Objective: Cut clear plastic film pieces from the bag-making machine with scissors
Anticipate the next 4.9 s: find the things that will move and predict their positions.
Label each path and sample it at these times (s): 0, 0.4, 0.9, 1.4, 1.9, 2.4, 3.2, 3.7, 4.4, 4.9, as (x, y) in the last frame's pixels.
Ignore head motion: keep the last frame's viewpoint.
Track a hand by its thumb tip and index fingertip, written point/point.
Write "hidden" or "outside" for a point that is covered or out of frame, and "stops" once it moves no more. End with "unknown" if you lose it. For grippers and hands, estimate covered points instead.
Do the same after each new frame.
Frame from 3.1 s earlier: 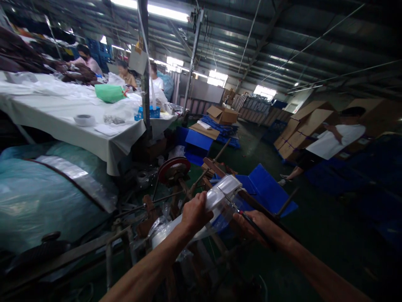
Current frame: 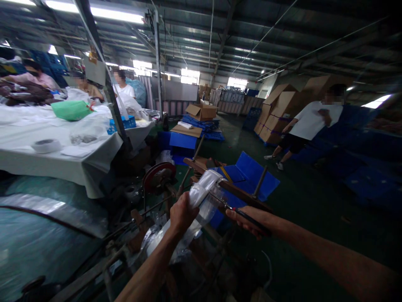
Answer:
black-handled scissors: (232, 209) (229, 209) (227, 208) (233, 209) (233, 210) (233, 212) (217, 199) (228, 198) (234, 212) (225, 208)
right hand: (226, 210)/(237, 223) (225, 210)/(235, 223) (222, 211)/(234, 223) (228, 209)/(237, 225) (224, 209)/(235, 223) (228, 214)/(238, 228) (207, 203)/(220, 213) (221, 202)/(229, 214) (229, 214)/(239, 226) (219, 211)/(231, 222)

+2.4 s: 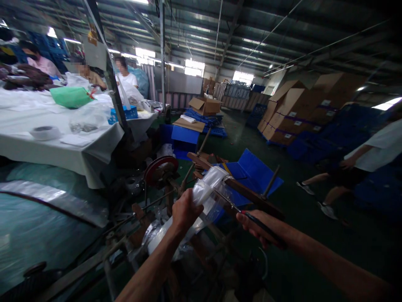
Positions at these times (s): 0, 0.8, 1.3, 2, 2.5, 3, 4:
black-handled scissors: (241, 212) (224, 198) (236, 197) (242, 212) (233, 207) (230, 204) hidden
right hand: (236, 214)/(245, 229) (214, 202)/(226, 212) (229, 201)/(236, 213) (237, 215)/(246, 227) (227, 211)/(238, 222) (220, 208)/(235, 220) unknown

